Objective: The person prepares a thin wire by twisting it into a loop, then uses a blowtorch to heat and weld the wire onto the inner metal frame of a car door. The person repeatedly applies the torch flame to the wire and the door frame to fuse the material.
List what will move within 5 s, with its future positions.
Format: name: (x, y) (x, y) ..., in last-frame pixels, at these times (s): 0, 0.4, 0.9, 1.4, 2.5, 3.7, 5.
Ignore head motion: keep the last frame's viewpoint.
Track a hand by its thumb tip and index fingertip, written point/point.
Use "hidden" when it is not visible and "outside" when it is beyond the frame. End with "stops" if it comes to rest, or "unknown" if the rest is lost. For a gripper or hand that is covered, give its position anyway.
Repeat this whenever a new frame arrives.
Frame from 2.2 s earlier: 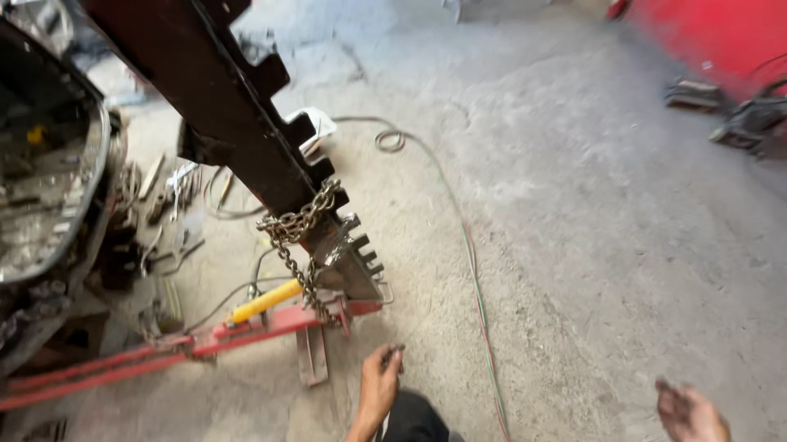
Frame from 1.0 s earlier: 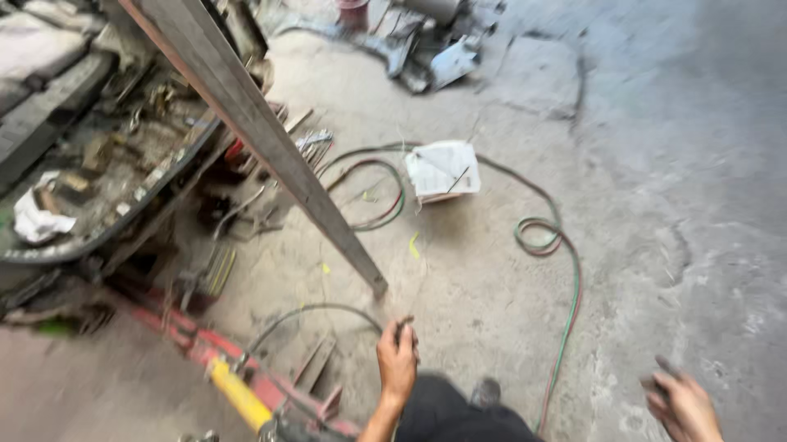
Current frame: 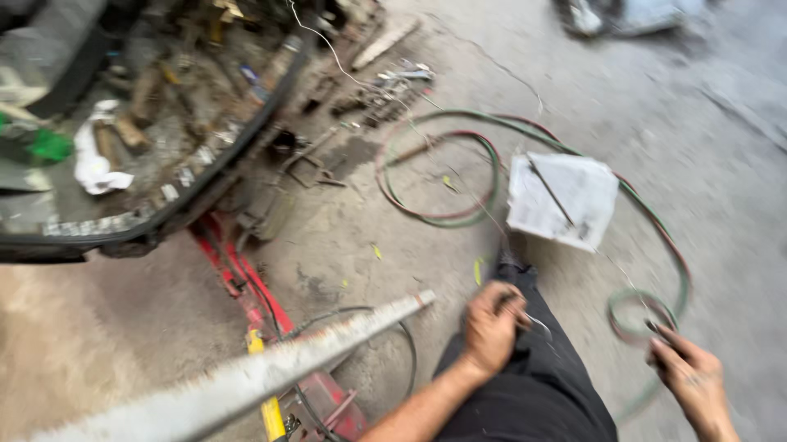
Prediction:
thin bent silver wire: hidden (481, 149) (431, 149) (343, 126) (328, 65) (254, 50) (242, 58)
thin bent silver wire: (412, 125) (291, 74) (208, 69) (182, 98) (167, 88) stops
left hand: (517, 294)/(517, 293) (455, 186)/(456, 188) (311, 131)/(310, 128) (195, 92)/(194, 89) (322, 56)/(329, 54) (227, 22)/(226, 22) (194, 27)/(207, 30)
right hand: (654, 336)/(652, 325) (626, 203)/(623, 194) (573, 169)/(566, 161) (453, 135)/(450, 127) (364, 70)/(359, 63) (329, 73)/(316, 66) (320, 66)/(319, 74)

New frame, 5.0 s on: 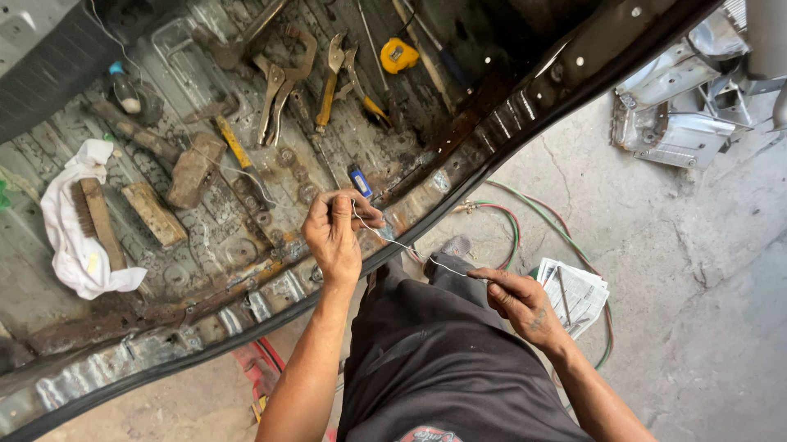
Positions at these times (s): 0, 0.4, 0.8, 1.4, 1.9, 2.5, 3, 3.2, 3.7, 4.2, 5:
thin bent silver wire: (391, 242) (380, 257) (370, 235) (377, 225) (376, 243) (360, 252) (342, 255) (352, 251) (371, 232) (363, 234) (450, 256)
left hand: (341, 196)/(354, 196) (326, 192)/(342, 207) (311, 178)/(330, 184) (324, 165)/(346, 162) (323, 216)/(346, 219) (293, 212)/(316, 212) (268, 196)/(290, 198) (278, 195)/(295, 192) (398, 241)/(406, 240) (379, 239)/(392, 241) (367, 233)/(367, 218)
right hand: (490, 287)/(474, 275) (472, 303)/(458, 287) (465, 275)/(455, 263) (447, 276)/(441, 268) (448, 280)/(439, 270) (445, 288)/(433, 278) (428, 300)/(414, 285) (429, 296)/(418, 283) (451, 271)/(444, 265) (449, 280)/(444, 273) (514, 281)/(505, 265)

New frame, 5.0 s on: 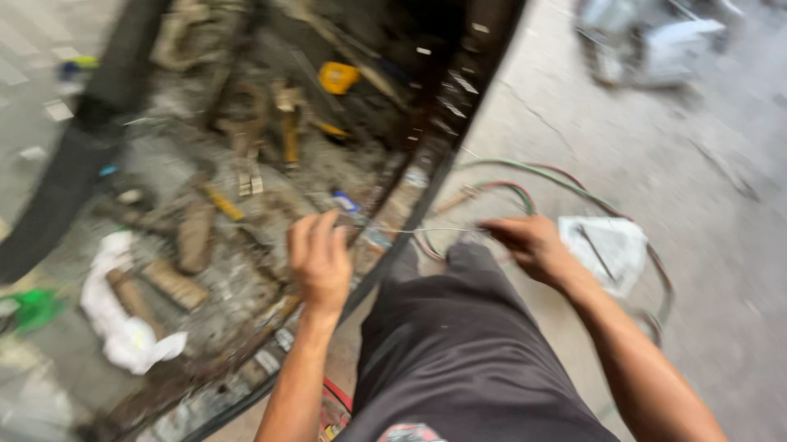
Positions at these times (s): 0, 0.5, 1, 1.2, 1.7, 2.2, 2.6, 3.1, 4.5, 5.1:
thin bent silver wire: (424, 230) (432, 222) (447, 207) (446, 188) (387, 190) (364, 203) (403, 212) (464, 227) (428, 160) (448, 178)
left hand: (339, 231)/(332, 217) (315, 190)/(325, 175) (339, 205)/(341, 208) (323, 169)/(334, 177) (271, 109)/(284, 105) (245, 128)/(251, 126) (274, 143)/(264, 125) (386, 245)/(379, 232) (334, 103)/(348, 99) (413, 187)/(418, 192)
right hand: (497, 236)/(483, 223) (577, 240)/(563, 229) (628, 233)/(615, 218) (611, 239)/(596, 225) (498, 259)/(489, 251) (475, 263)/(467, 256) (511, 240)/(499, 233) (537, 224)/(525, 220) (492, 202)/(477, 184) (502, 183)/(477, 171)

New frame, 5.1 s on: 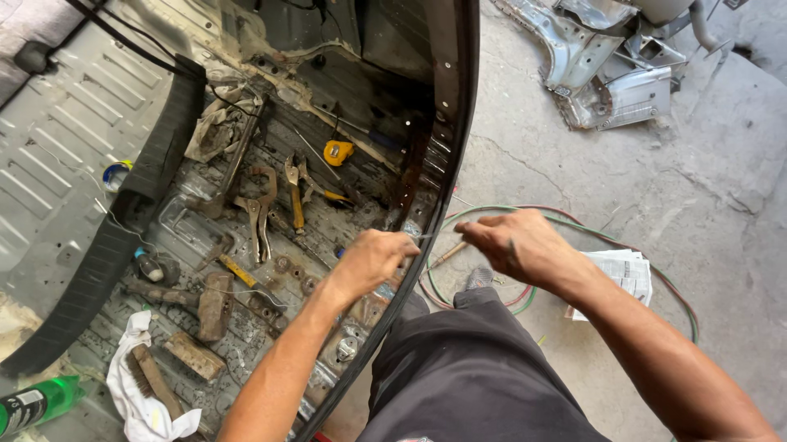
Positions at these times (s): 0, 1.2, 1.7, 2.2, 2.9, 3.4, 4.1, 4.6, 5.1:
thin bent silver wire: (437, 235) (434, 257) (437, 236) (383, 211) (378, 211) (409, 239) (425, 235) (415, 245) (403, 250)
left hand: (408, 245)/(413, 249) (417, 263)/(414, 244) (391, 240)/(395, 249) (332, 174)/(351, 170) (300, 157)/(323, 162) (399, 247)/(399, 193) (407, 240)/(390, 239) (390, 258)/(383, 264) (383, 264)/(370, 277)
right hand: (485, 233)/(461, 225) (482, 264)/(453, 246) (490, 227)/(511, 226) (426, 240)/(433, 237) (424, 241)/(414, 225) (444, 243)/(435, 234) (475, 247)/(455, 230) (469, 243)/(462, 228) (496, 236)/(493, 220)

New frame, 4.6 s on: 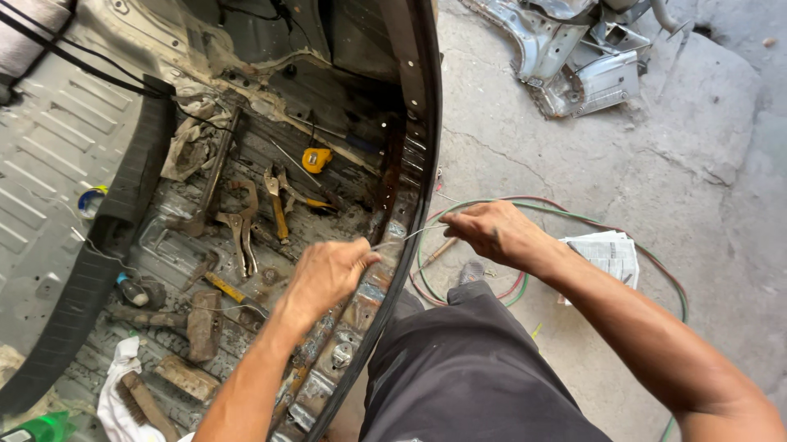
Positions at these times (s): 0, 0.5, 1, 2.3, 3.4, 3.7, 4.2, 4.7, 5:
thin bent silver wire: (396, 242) (384, 248) (413, 279) (362, 260) (358, 254) (363, 194) (314, 203) stops
thin bent silver wire: (187, 307) (187, 307) (187, 307) (187, 307) (197, 319) (200, 322) (164, 299) (225, 260) (253, 265)
left hand: (373, 257)/(366, 264) (366, 263)/(355, 277) (399, 291)/(392, 314) (341, 259)/(352, 269) (296, 254)/(305, 246) (261, 311)/(241, 320) (302, 298)/(306, 303) (383, 296)/(386, 295) (260, 255)/(280, 234)
right hand: (449, 235)/(441, 221) (473, 225)/(470, 211) (456, 228)/(482, 227) (496, 263)/(473, 257) (388, 272)/(389, 267) (382, 211)/(385, 202) (333, 286)/(325, 267) (345, 276)/(336, 277) (448, 279)/(439, 279)

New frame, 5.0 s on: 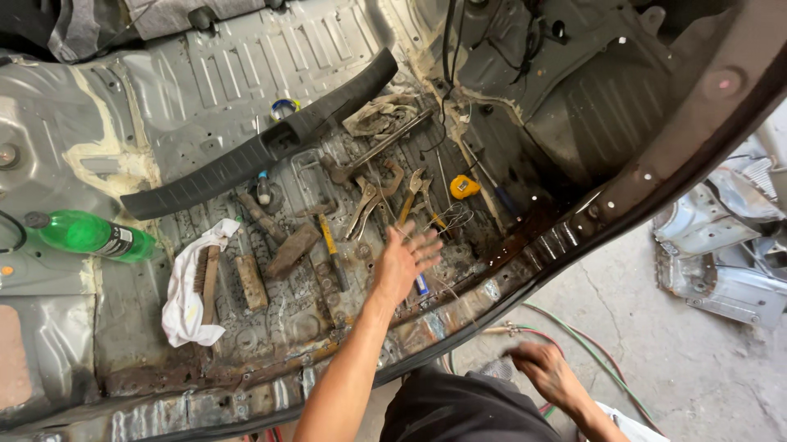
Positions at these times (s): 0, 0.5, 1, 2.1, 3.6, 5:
thin bent silver wire: (400, 239) (487, 249) (584, 246) (575, 330) (693, 409) (607, 261)
left hand: (395, 233)/(415, 227) (560, 337)/(573, 348) (548, 322)/(559, 328) (477, 190)/(494, 200) (514, 300)/(523, 299) (517, 185)/(529, 181)
right hand: (521, 364)/(512, 357) (533, 295)/(538, 259) (558, 281)/(563, 252) (534, 353)/(539, 325) (580, 351)/(573, 314) (571, 298)/(580, 272)

